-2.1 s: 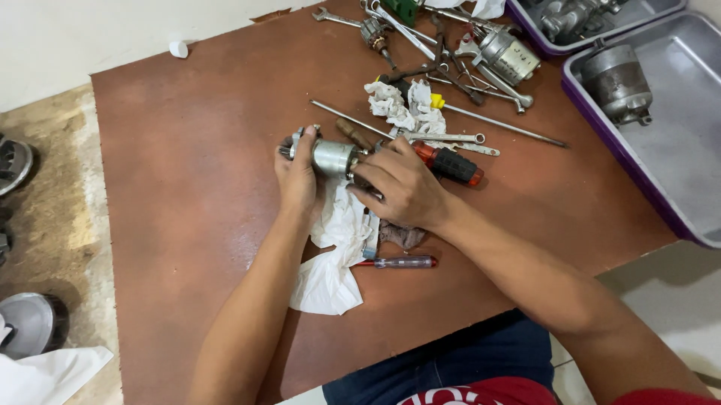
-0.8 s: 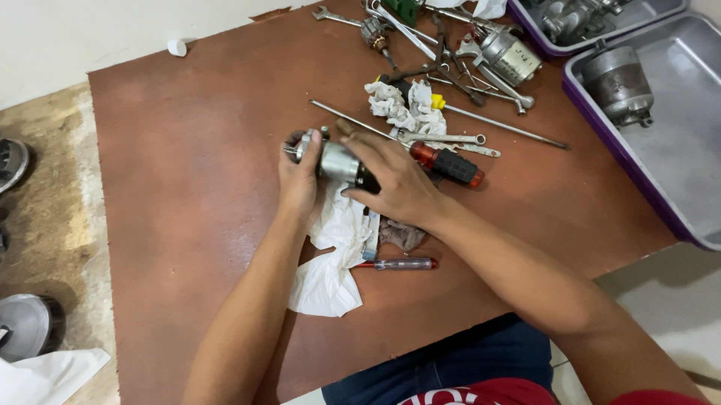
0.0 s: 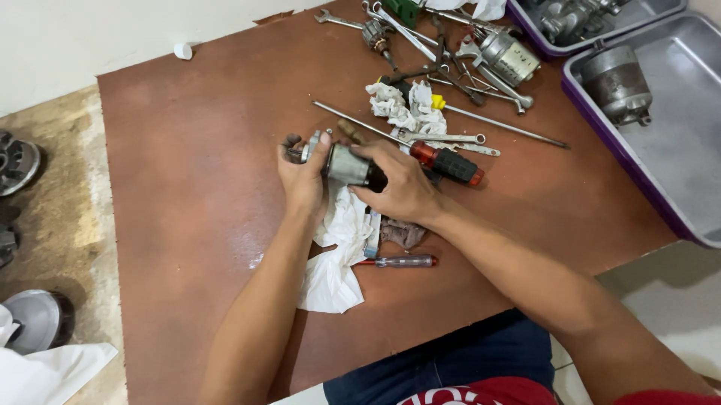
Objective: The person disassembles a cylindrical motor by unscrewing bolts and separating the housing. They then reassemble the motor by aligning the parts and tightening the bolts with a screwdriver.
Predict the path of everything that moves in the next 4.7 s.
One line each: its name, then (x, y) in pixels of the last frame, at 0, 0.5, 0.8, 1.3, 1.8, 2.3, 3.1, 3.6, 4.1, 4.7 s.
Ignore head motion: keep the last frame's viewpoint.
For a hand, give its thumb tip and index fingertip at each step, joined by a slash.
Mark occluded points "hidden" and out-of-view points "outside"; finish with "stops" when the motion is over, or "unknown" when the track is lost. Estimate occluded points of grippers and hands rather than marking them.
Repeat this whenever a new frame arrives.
left hand: (330, 131)/(301, 135) (345, 142)/(308, 146) (343, 142)/(309, 147) (337, 138)/(306, 148) (327, 132)/(300, 143) (298, 126)/(304, 143) (295, 131)/(295, 148) (311, 143)/(305, 124) (359, 165)/(308, 126) (354, 158)/(307, 129)
right hand: (351, 186)/(351, 148) (360, 190)/(360, 152) (358, 191)/(359, 152) (352, 192)/(353, 152) (362, 179)/(364, 175) (358, 186)/(357, 180) (355, 185)/(363, 179) (365, 172)/(366, 177) (371, 168)/(368, 171) (367, 168)/(368, 161)

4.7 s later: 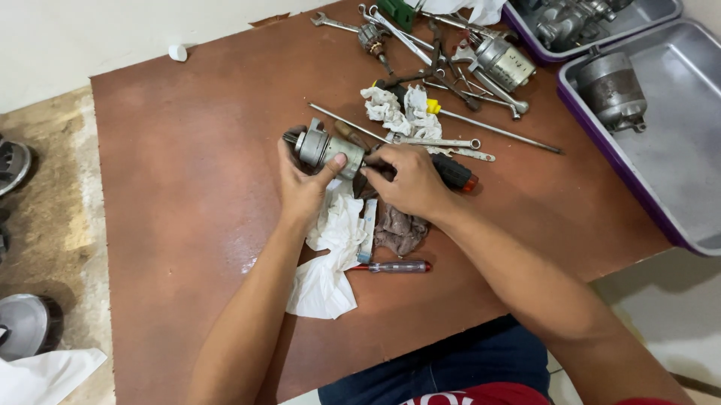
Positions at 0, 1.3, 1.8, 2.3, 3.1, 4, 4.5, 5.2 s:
silver cylindrical motor housing with armature: (344, 156) (341, 155) (359, 163) (355, 172) (364, 162) (356, 134) (352, 125) (349, 129)
gray cast-metal motor end cap: (312, 145) (309, 145) (327, 153) (327, 159) (331, 150) (329, 117) (334, 117) (334, 121)
left hand: (353, 159)/(306, 130) (351, 154)/(304, 129) (365, 169)/(325, 138) (316, 150)/(318, 144) (320, 142)/(319, 132) (337, 106)/(328, 102) (341, 110)/(335, 107) (340, 109)/(337, 112)
right hand: (366, 169)/(366, 162) (366, 165)/(370, 156) (357, 187)/(365, 140) (349, 189)/(350, 149) (358, 171)/(355, 136) (344, 158)/(351, 106) (338, 138)/(347, 104) (332, 137)/(345, 111)

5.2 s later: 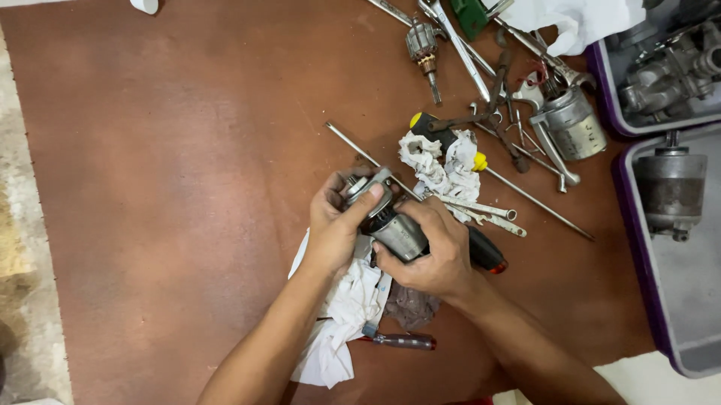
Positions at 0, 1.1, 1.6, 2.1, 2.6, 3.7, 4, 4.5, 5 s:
silver cylindrical motor housing with armature: (401, 237) (392, 258) (390, 252) (393, 252) (417, 228) (486, 187) (480, 180) (486, 184) (486, 187)
gray cast-metal motor end cap: (370, 197) (367, 212) (366, 206) (365, 211) (370, 198) (395, 203) stops
left hand: (387, 190)/(371, 169) (379, 199)/(371, 183) (371, 193)/(366, 182) (362, 191)/(362, 184) (336, 179)/(368, 170) (390, 221)/(387, 180) (396, 226)/(381, 182) (388, 223)/(381, 180) (392, 231)/(374, 186)
right hand: (372, 241)/(398, 205) (405, 289)/(393, 225) (410, 274)/(394, 213) (384, 310)/(388, 214) (398, 255)/(423, 198) (491, 208)/(495, 144) (490, 198)/(490, 142) (509, 221)/(492, 132) (519, 219)/(502, 130)

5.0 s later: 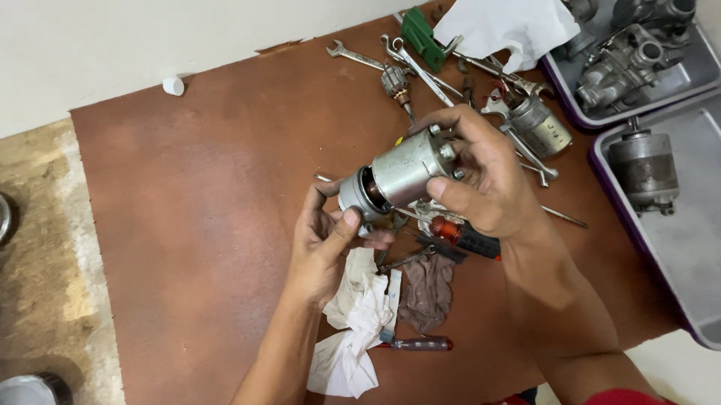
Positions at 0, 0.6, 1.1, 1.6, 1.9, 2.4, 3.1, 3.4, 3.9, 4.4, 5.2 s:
silver cylindrical motor housing with armature: (410, 170) (411, 171) (411, 171) (411, 173) (412, 176) (412, 171) (412, 172) (413, 172) (412, 177) (413, 184) (416, 186)
gray cast-metal motor end cap: (357, 199) (360, 202) (361, 202) (362, 204) (363, 205) (365, 204) (360, 199) (359, 199) (358, 201) (364, 210) (369, 214)
left hand: (355, 216)/(346, 188) (352, 212)/(357, 194) (356, 215)/(355, 196) (353, 214)/(359, 196) (352, 213)/(363, 201) (352, 210)/(365, 199) (360, 221)/(347, 191) (366, 226)/(349, 189) (360, 222)/(348, 189) (342, 199)/(359, 184) (355, 213)/(353, 182)
right hand: (433, 189)/(417, 130) (431, 194)/(414, 134) (428, 189)/(413, 138) (429, 200)/(413, 138) (432, 202)/(413, 138) (430, 195)/(412, 135) (431, 198)/(413, 136) (432, 198)/(413, 138) (430, 202)/(414, 139) (438, 213)/(415, 146) (442, 211)/(416, 146)

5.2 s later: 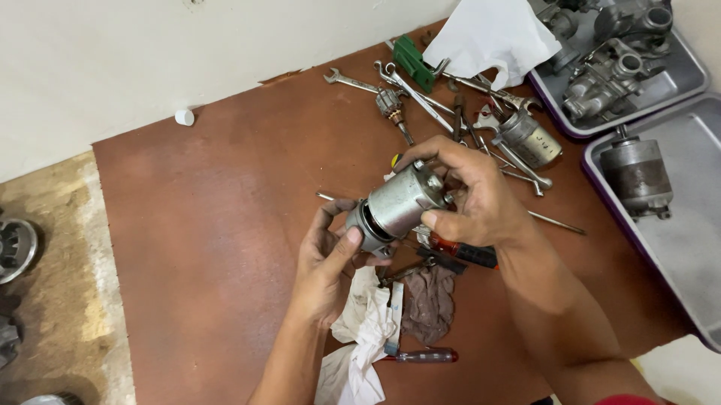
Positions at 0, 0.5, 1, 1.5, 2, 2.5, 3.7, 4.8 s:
silver cylindrical motor housing with armature: (403, 201) (401, 205) (401, 213) (404, 206) (401, 210) (401, 214) stops
gray cast-metal motor end cap: (366, 231) (366, 236) (360, 242) (360, 241) (356, 242) (353, 245) stops
left hand: (351, 230)/(351, 202) (338, 212)/(370, 218) (330, 214)/(367, 234) (376, 313)/(385, 227) (311, 215)/(384, 272) (309, 218)/(384, 268) (304, 226)/(354, 284) (313, 227)/(365, 277)
right hand: (427, 223)/(403, 166) (425, 228)/(397, 170) (426, 235)/(392, 176) (430, 226)/(395, 171) (428, 234)/(395, 175) (431, 235)/(397, 176) (427, 247)/(394, 183) (424, 247)/(393, 184)

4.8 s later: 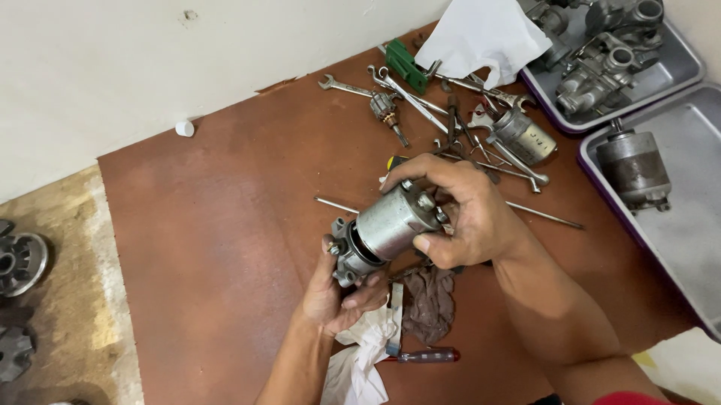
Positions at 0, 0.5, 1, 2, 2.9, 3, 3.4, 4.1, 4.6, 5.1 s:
silver cylindrical motor housing with armature: (394, 222) (393, 220) (408, 209) (442, 206) (432, 208) (433, 207) (435, 214) (436, 235) (427, 228) (430, 209)
gray cast-metal motor end cap: (350, 253) (351, 249) (356, 239) (359, 244) (369, 244) (369, 243) (370, 246) (369, 254) (368, 243) (366, 241)
left hand: (313, 233)/(366, 281) (313, 233)/(365, 279) (318, 222)/(359, 273) (330, 221)/(348, 277) (341, 220)/(358, 274) (340, 222)/(358, 275) (342, 219)/(357, 276) (342, 231)/(358, 285) (341, 223)/(361, 276) (342, 225)/(393, 238)
right hand: (416, 252)/(385, 189) (407, 244)/(386, 183) (419, 231)/(403, 172) (463, 235)/(440, 176) (467, 234)/(434, 214) (469, 234)/(434, 216) (481, 243)/(435, 228) (472, 275)/(439, 262) (463, 262)/(430, 253) (461, 233)/(428, 194)

